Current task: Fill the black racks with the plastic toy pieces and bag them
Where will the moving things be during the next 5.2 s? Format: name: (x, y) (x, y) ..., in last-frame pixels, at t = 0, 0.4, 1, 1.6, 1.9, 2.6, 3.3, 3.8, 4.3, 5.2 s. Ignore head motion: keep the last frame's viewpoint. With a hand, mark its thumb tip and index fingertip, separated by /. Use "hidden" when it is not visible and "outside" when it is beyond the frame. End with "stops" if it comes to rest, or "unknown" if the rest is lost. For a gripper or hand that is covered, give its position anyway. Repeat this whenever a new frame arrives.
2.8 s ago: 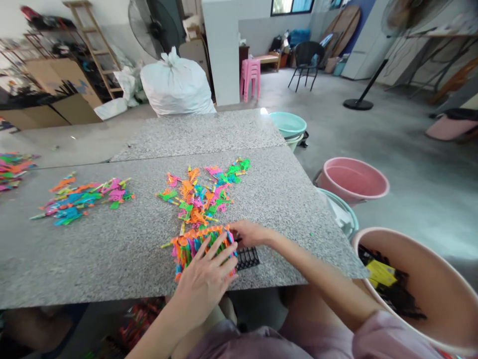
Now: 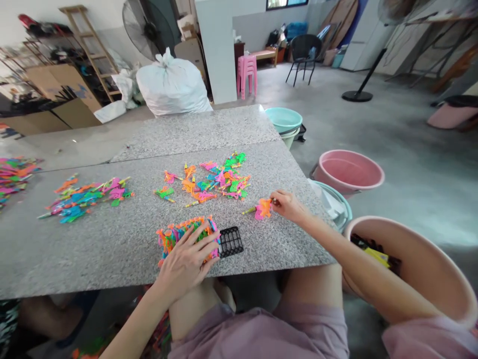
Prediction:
orange plastic toy: (264, 206) (238, 239) (226, 242) hidden hidden hidden hidden hidden hidden hidden
pink and orange plastic toy: (258, 212) (258, 212) (258, 212) (256, 206) (263, 218) (262, 218) (223, 221) (217, 226) hidden hidden
left hand: (216, 256)/(220, 247) (217, 255)/(219, 246) (215, 253)/(221, 226) (222, 252)/(221, 241) (220, 255)/(220, 244) stops
right hand: (271, 207)/(267, 207) (227, 258)/(231, 253) (226, 253)/(225, 246) (242, 225)/(240, 214) (269, 231)/(254, 230) (259, 232)/(260, 230) (223, 231)/(223, 229) (218, 235)/(216, 235) (244, 184)/(234, 179) (259, 217)/(261, 211)

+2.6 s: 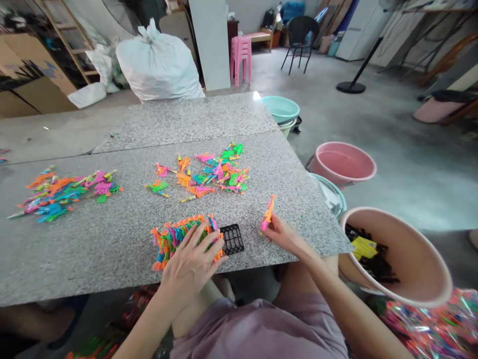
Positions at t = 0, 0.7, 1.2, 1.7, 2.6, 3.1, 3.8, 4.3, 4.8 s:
black plastic rack with toys: (199, 243) (199, 242) (196, 242) (197, 242) (196, 242) (195, 240) stops
pink and orange plastic toy: (267, 214) (226, 219) (221, 224) hidden hidden hidden hidden hidden hidden
green and pink plastic toy: hidden hidden hidden hidden (266, 196) (249, 227) (225, 238) (218, 236) hidden
left hand: (224, 254)/(224, 243) (222, 255)/(223, 243) (222, 254)/(224, 241) (224, 251)/(224, 245) (224, 251)/(224, 244) (222, 250)/(224, 240) (220, 248)/(229, 223) (222, 246)/(224, 228) (220, 247)/(219, 235)
right hand: (261, 227)/(263, 226) (224, 227)/(224, 225) (219, 231)/(216, 231) (244, 178)/(233, 173) (260, 212)/(263, 206) (232, 248)/(233, 245) (224, 244)/(221, 240) (218, 245)/(219, 239) (250, 224)/(251, 216)

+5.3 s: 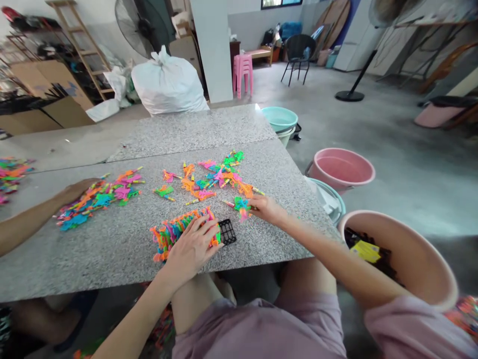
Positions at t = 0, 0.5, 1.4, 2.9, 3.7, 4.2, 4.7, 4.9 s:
black plastic rack with toys: (194, 236) (195, 238) (193, 238) (191, 239) (190, 239) (185, 241) (184, 240) (181, 238)
green and pink plastic toy: (244, 207) (242, 222) (224, 211) hidden hidden hidden hidden hidden
blue and green plastic toy: (238, 202) (238, 202) (238, 202) (244, 208) (221, 230) hidden hidden hidden
orange plastic toy: (246, 189) (246, 189) (246, 189) (246, 189) (246, 189) (251, 203) (215, 227) (209, 221)
left hand: (221, 244)/(219, 231) (218, 247)/(218, 234) (216, 244)/(217, 233) (217, 244)/(219, 234) (220, 240)/(220, 230) (212, 249)/(215, 237) (211, 246)/(215, 235) (213, 246)/(216, 236)
right hand: (247, 213)/(247, 215) (236, 229)/(234, 225) (219, 220)/(218, 218) (246, 225)/(244, 220) (231, 230)/(226, 222) (247, 216)/(245, 213) (213, 226)/(209, 222) (209, 227)/(205, 225)

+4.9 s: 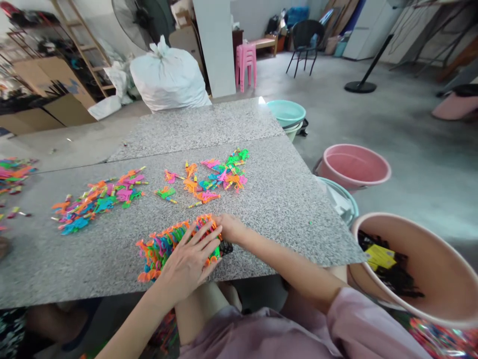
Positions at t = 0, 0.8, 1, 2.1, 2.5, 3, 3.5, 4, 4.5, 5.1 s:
pink and orange plastic toy: hidden (236, 201) (238, 201) (272, 269) (267, 274) (280, 256) (291, 261) (291, 276) (303, 307) (299, 297)
small yellow striped stick: hidden hidden hidden hidden (274, 301) (280, 292) (287, 284) (297, 307) (320, 341) hidden
left hand: (219, 257)/(222, 245) (217, 259)/(222, 243) (219, 265)/(222, 240) (263, 281)/(268, 273) (266, 280)/(264, 268) (277, 264)/(275, 256) (283, 267)/(277, 258) (295, 285)/(286, 268) (301, 293)/(300, 284) (294, 297)/(286, 288)
right hand: (214, 233)/(209, 229) (246, 206)/(245, 195) (249, 213)/(251, 209) (267, 274)/(272, 285) (274, 269)/(281, 283) (277, 258)/(286, 265) (310, 272)/(306, 282) (300, 284)/(295, 280) (311, 314)/(311, 303) (301, 309)/(299, 286)

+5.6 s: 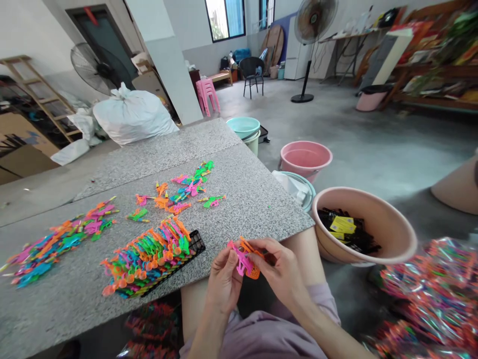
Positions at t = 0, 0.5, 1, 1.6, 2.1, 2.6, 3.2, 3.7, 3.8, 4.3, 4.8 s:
pink and orange plastic toy: (245, 258) (243, 263) (244, 262) (251, 255) (245, 246) (241, 247) (216, 244) (253, 230) (261, 227) (284, 214) (306, 164)
small yellow striped stick: hidden hidden hidden (264, 274) (258, 265) (256, 264) (260, 261) (270, 203) stops
right hand: (248, 255)/(243, 246) (250, 258)/(246, 253) (248, 258)/(246, 254) (260, 245)/(261, 243) (262, 244)/(255, 248) (252, 264)/(255, 270) (259, 261)/(258, 261) (254, 228)/(249, 222) (262, 225)/(254, 224) (283, 197)/(280, 205) (301, 153)/(302, 162)

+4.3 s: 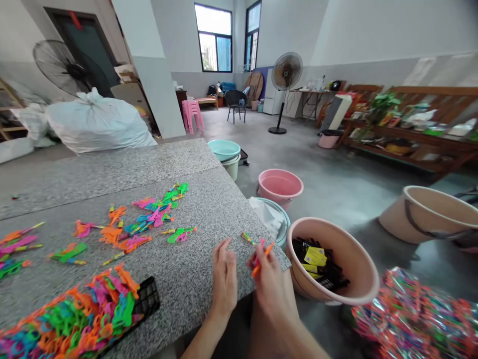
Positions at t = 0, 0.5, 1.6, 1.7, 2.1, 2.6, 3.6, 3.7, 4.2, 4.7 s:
black plastic rack with toys: (78, 321) (78, 321) (78, 321) (78, 321) (82, 336) (82, 335) (85, 333) (82, 333) (81, 341) (72, 345)
pink and orange plastic toy: (261, 258) (283, 198) hidden hidden hidden hidden hidden hidden hidden hidden
green and pink plastic toy: (179, 234) (179, 234) (179, 234) (179, 234) (179, 242) (183, 282) (155, 300) (148, 302) hidden hidden
pink and orange plastic toy: (133, 243) (133, 243) (133, 243) (133, 243) (133, 243) (133, 243) (133, 243) (133, 243) (133, 243) (174, 242)
left hand: (230, 254)/(230, 242) (238, 263)/(235, 251) unknown
right hand: (259, 238)/(257, 245) (278, 187)/(279, 195) (216, 251)/(221, 245) (215, 249)/(218, 244) (182, 252)/(188, 246) (177, 275)/(168, 279) (152, 316)/(154, 309) (149, 322)/(152, 310) (153, 272)/(146, 269) (187, 243)/(174, 249)

